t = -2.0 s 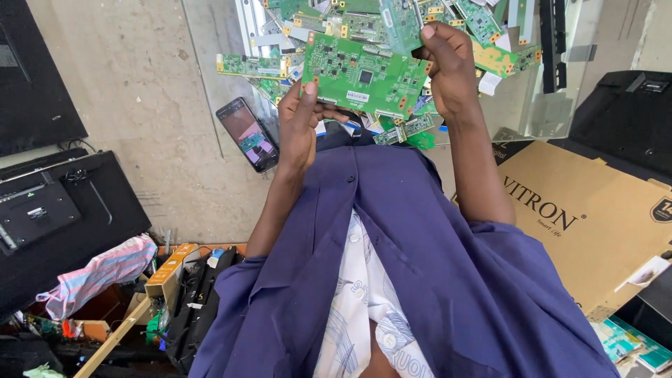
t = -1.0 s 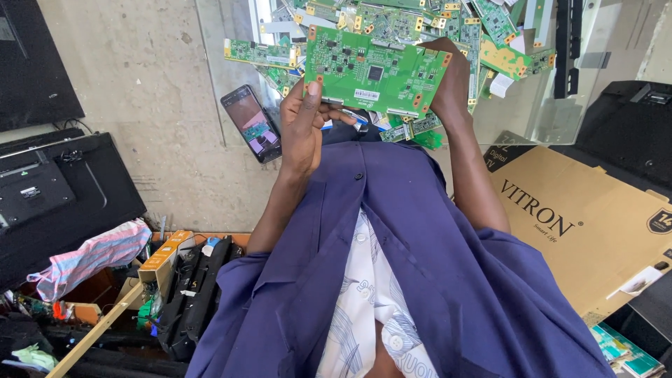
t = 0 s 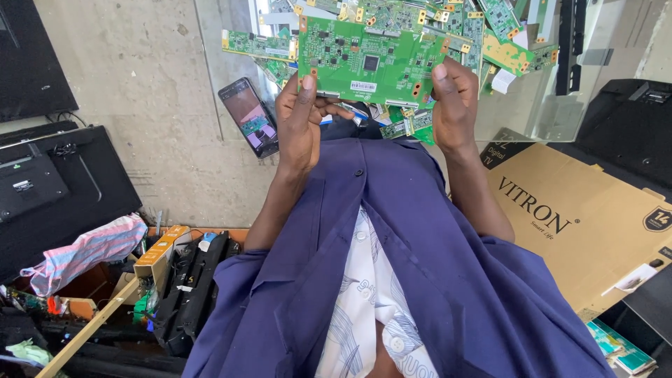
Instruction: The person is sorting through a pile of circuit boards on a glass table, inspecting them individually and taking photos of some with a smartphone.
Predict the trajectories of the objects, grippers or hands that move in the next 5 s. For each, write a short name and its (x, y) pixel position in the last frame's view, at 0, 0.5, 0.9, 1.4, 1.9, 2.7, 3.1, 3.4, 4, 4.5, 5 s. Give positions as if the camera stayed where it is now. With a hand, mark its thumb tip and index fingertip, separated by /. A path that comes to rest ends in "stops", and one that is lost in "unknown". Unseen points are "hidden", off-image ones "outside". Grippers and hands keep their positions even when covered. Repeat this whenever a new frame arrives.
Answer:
large green circuit board: (371, 63) (373, 64) (366, 61) (357, 60) (360, 57) (357, 54) (351, 56) (354, 58) (379, 67) (434, 47) (425, 54)
black smartphone: (250, 118) (250, 118) (250, 118) (250, 118) (249, 109) (257, 122) (289, 128) (292, 124) (277, 102) (277, 101) (279, 107)
left hand: (310, 84)/(323, 79) (319, 96)/(299, 62) (318, 95)/(295, 63) (308, 97)/(286, 70) (260, 93)/(223, 83) (274, 125)/(234, 102) (293, 139)/(289, 103) (263, 134)/(286, 97) (232, 115)/(256, 70) (233, 118)/(255, 69) (235, 121)/(259, 73)
right hand: (438, 69)/(447, 100) (436, 65)/(446, 97) (402, 89)/(402, 52) (391, 93)/(403, 41) (394, 90)/(404, 42) (393, 87)/(397, 46) (390, 89)/(392, 47) (391, 91)/(393, 49) (426, 93)/(419, 58) (494, 67)/(481, 67) (490, 77)/(492, 50)

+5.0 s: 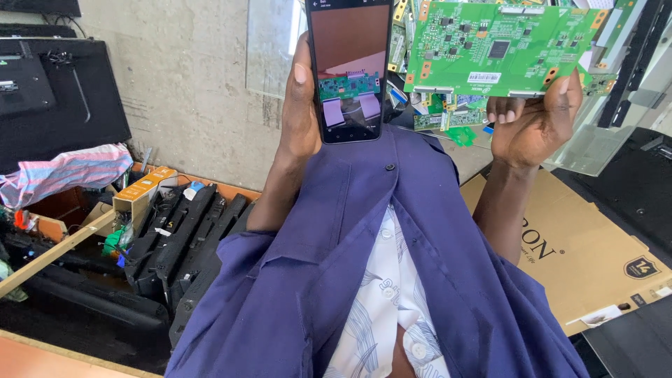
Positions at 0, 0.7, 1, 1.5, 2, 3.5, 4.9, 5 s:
large green circuit board: (499, 49) (495, 48) (486, 48) (481, 43) (477, 41) (472, 43) stops
black smartphone: (349, 65) (348, 65) (353, 60) (352, 54) (355, 53) (355, 53) (351, 59) (352, 60)
left hand: (301, 69)/(334, 20) (301, 67)/(327, 21) (307, 63)/(338, 19) (307, 55)/(339, 15) (309, 53)/(340, 11) (312, 53)/(339, 10) (310, 57)/(332, 15) (310, 59)/(333, 17)
right hand: (561, 91)/(572, 64) (558, 85)/(552, 72) (548, 80)/(528, 81) (544, 75)/(525, 75) (542, 73)/(524, 86) (536, 74)/(524, 88) (531, 76)/(517, 82) (532, 75)/(518, 89)

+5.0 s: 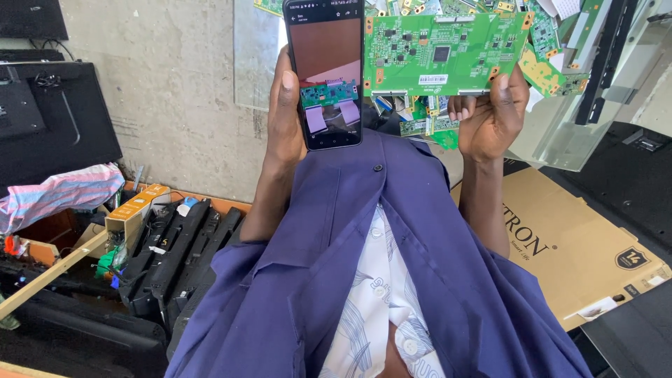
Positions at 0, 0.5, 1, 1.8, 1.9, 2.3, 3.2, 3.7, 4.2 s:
large green circuit board: (442, 54) (441, 51) (441, 40) (434, 28) (433, 31) (426, 42) stops
black smartphone: (328, 72) (328, 69) (328, 56) (327, 46) (326, 50) (320, 61) (279, 74) (282, 75) (280, 80)
left hand: (288, 73)/(309, 33) (290, 69)/(309, 30) (287, 54)/(311, 18) (289, 40)/(308, 9) (288, 44)/(306, 13) (283, 55)/(301, 25) (259, 62)/(266, 57) (271, 73)/(259, 67) (270, 73)/(250, 56)
right hand: (501, 79)/(491, 93) (499, 75)/(490, 91) (501, 66)/(491, 81) (493, 50)/(480, 60) (492, 53)/(478, 56) (485, 61)/(460, 54) (466, 59)/(466, 43) outside unknown

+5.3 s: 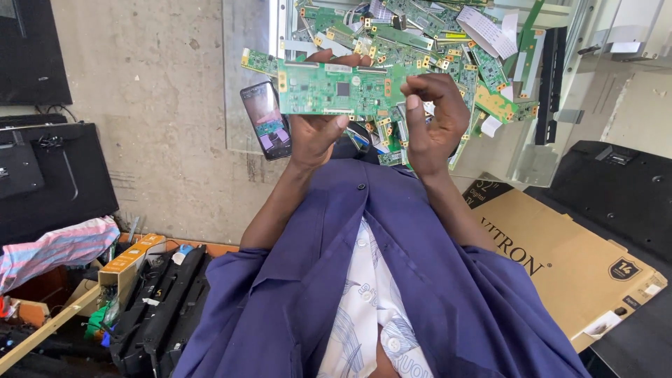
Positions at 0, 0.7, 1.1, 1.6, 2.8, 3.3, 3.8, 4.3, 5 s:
small green circuit board with round sticker: (336, 90) (345, 109) (350, 103) (351, 99) (364, 94) (373, 95) (373, 94) (368, 95) (365, 96)
left hand: (346, 112)/(331, 59) (352, 129)/(331, 88) (355, 126)/(340, 70) (351, 123)/(341, 63) (369, 117)/(346, 102) (359, 117)/(342, 144) (362, 114)/(351, 140) (359, 117)/(368, 136) (356, 116)/(363, 135)
right hand: (412, 96)/(404, 83) (379, 127)/(370, 130) (381, 126)/(373, 136) (377, 126)/(371, 135) (396, 118)/(383, 123) (402, 120)/(414, 141) (400, 118)/(414, 139) (394, 119)/(407, 139) (393, 120)/(392, 137)

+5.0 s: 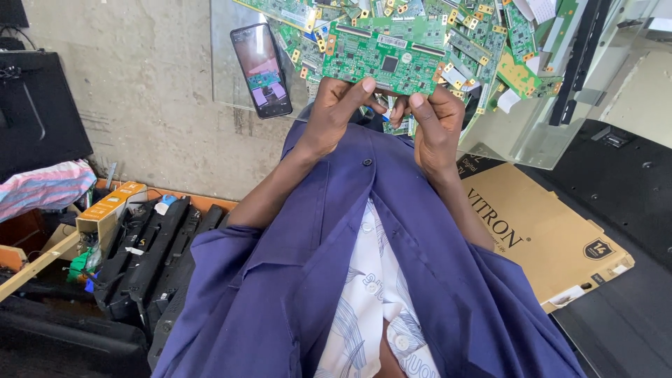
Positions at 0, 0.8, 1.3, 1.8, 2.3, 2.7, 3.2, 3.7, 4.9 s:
small green circuit board with round sticker: (384, 62) (383, 83) (381, 69) (381, 68) (396, 43) (396, 37) stops
left hand: (371, 87)/(375, 109) (377, 96)/(362, 123) (374, 89)/(375, 88) (373, 88)/(374, 84) (360, 75)/(354, 31) (369, 76)/(372, 49) (361, 69)/(368, 50) (357, 71)/(363, 52) (355, 74)/(361, 56)
right hand: (413, 95)/(407, 114) (427, 65)/(404, 57) (426, 75)/(446, 102) (430, 73)/(442, 100) (431, 37)/(441, 68) outside outside outside outside

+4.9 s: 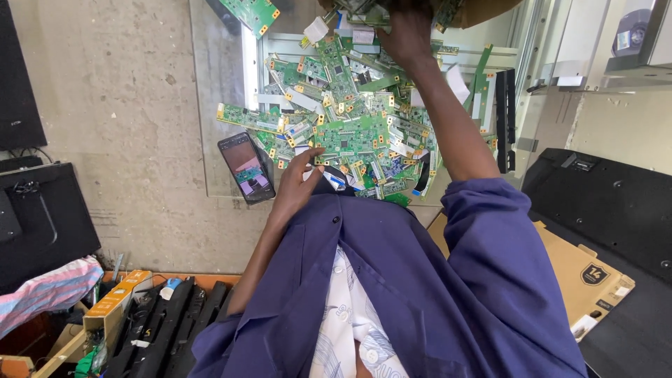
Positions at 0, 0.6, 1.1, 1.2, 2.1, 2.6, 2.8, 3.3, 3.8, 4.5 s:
green circuit strips: (370, 15) (344, 74) (343, 82) (343, 82) (343, 82) (343, 82) (343, 82) (343, 82) (343, 82) hidden
bunch of long circuit boards with ribbon cables: hidden hidden hidden hidden (401, 51) (381, 103) (364, 115) (331, 111) (332, 115) (352, 93)
left hand: (321, 167)/(324, 151) (323, 168)/(327, 152) (322, 168)/(324, 150) (319, 169)/(321, 151) (322, 171)/(326, 155) (331, 162)/(335, 145) (335, 144)/(343, 123) (351, 145)/(353, 110) (341, 141)/(349, 100) (341, 132)/(338, 110)
right hand: (381, 30)/(382, 7) (366, 114)/(362, 90) unknown

